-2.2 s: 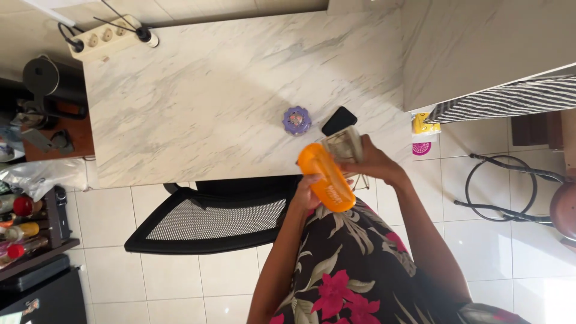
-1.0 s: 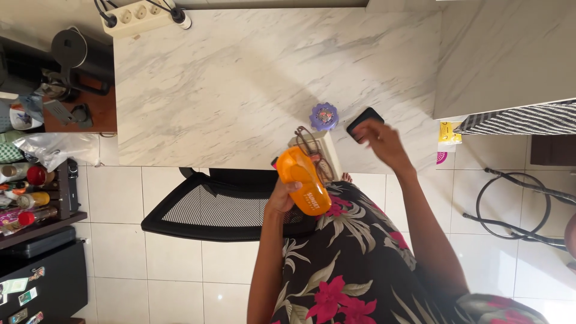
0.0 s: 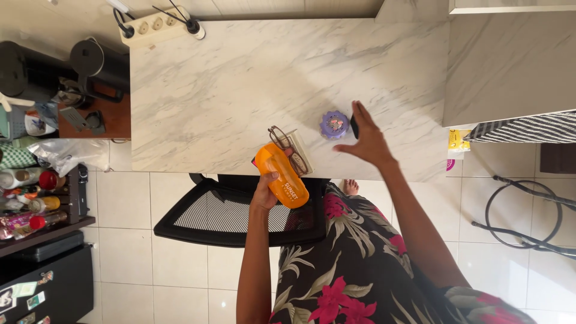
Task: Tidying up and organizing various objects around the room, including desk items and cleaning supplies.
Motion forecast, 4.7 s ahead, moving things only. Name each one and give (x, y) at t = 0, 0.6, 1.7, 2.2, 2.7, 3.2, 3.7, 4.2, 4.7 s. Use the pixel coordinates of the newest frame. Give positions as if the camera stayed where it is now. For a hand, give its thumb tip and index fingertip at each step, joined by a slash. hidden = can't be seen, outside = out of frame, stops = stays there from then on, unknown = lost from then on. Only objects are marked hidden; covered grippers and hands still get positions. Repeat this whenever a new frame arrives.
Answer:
orange glasses case bundled with eyeglasses and notebook: (284, 171) (298, 163) outside outside outside outside outside outside outside
purple round container: (335, 124) (374, 129) outside outside outside outside outside outside outside
small flat black case: (355, 126) (391, 137) hidden hidden hidden hidden outside hidden hidden
left hand: (277, 173)/(284, 153) (292, 165)/(302, 148) outside outside outside outside outside outside outside
right hand: (337, 143)/(354, 101) (361, 136)/(390, 114) outside outside outside outside outside outside outside

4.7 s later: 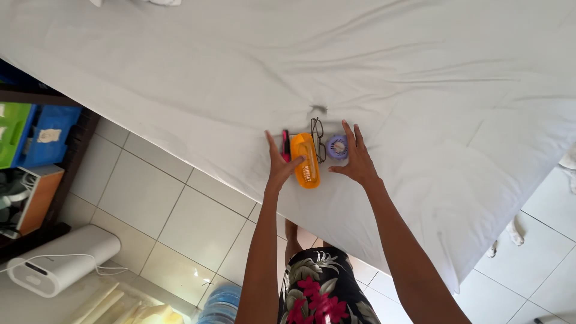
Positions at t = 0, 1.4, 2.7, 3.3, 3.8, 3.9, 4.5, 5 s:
left hand: (304, 156)/(269, 130) outside outside outside outside outside outside outside
right hand: (327, 172)/(343, 121) outside outside outside outside outside outside outside

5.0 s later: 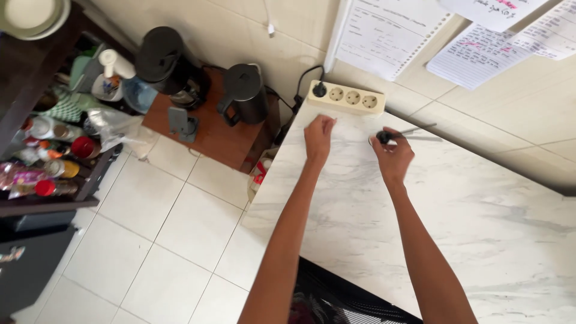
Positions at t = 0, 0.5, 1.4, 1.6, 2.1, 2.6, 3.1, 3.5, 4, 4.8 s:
reed diffuser bottle with black sticks: (383, 139) (328, 217) outside outside outside outside outside outside outside outside
small scrap of trash: (334, 120) (263, 210) outside outside outside hidden hidden hidden hidden hidden
left hand: (335, 121)/(330, 122) (261, 212)/(267, 204) outside outside outside outside outside outside outside outside
right hand: (372, 137)/(384, 129) (320, 224)/(327, 202) outside outside outside outside outside outside outside outside

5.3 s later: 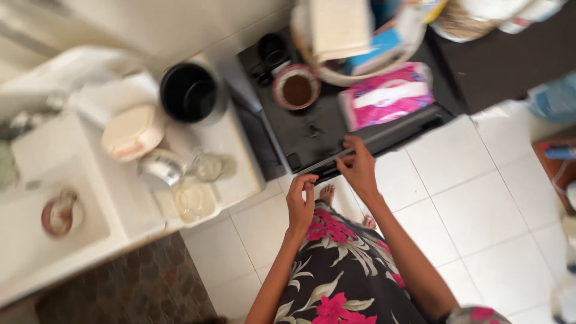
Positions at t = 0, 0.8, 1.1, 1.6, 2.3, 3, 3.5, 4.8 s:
left hand: (309, 183)/(314, 178) outside outside outside outside outside outside outside
right hand: (337, 161)/(348, 139) outside outside outside outside outside outside outside

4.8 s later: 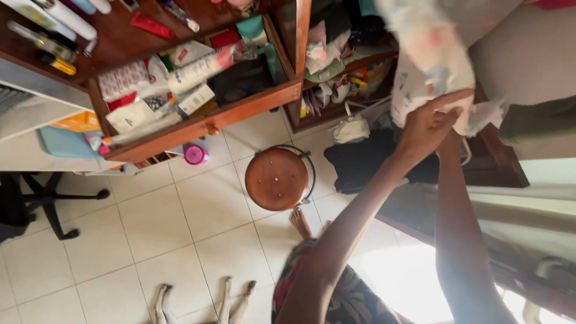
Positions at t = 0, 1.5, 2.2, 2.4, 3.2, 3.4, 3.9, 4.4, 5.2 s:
floral fabric curtain: (432, 63) (249, 82) stops
small white dustpan and brush: hidden (334, 90) (334, 90) (329, 94) (340, 88) (342, 97) (337, 116) (361, 122) (533, 318)
left hand: (460, 113)/(469, 93) (359, 107)/(367, 99) (326, 110)/(324, 108) (328, 97)/(317, 96) (336, 105)/(325, 100) (336, 129)/(327, 125) (342, 145)/(341, 142) (317, 156)/(314, 149) (388, 266)/(409, 238)
right hand: (434, 115)/(432, 106) (396, 98)/(392, 97) (368, 95)/(370, 91) (365, 97)/(363, 93) (371, 94)/(368, 92) (346, 141)/(342, 114) (342, 137)/(333, 142) (352, 147)/(360, 141) (410, 274)/(419, 268)

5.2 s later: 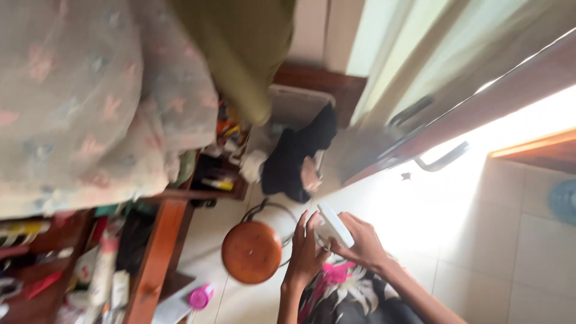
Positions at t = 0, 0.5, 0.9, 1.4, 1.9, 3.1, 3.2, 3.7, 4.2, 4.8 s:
small white dustpan and brush: (331, 227) (311, 234) outside outside outside hidden hidden hidden hidden hidden
left hand: (328, 245)/(313, 214) (290, 223)/(271, 213) outside outside outside outside outside outside outside outside
right hand: (332, 240)/(335, 227) (329, 203)/(322, 186) (259, 323)/(245, 314) outside outside outside outside outside outside unknown

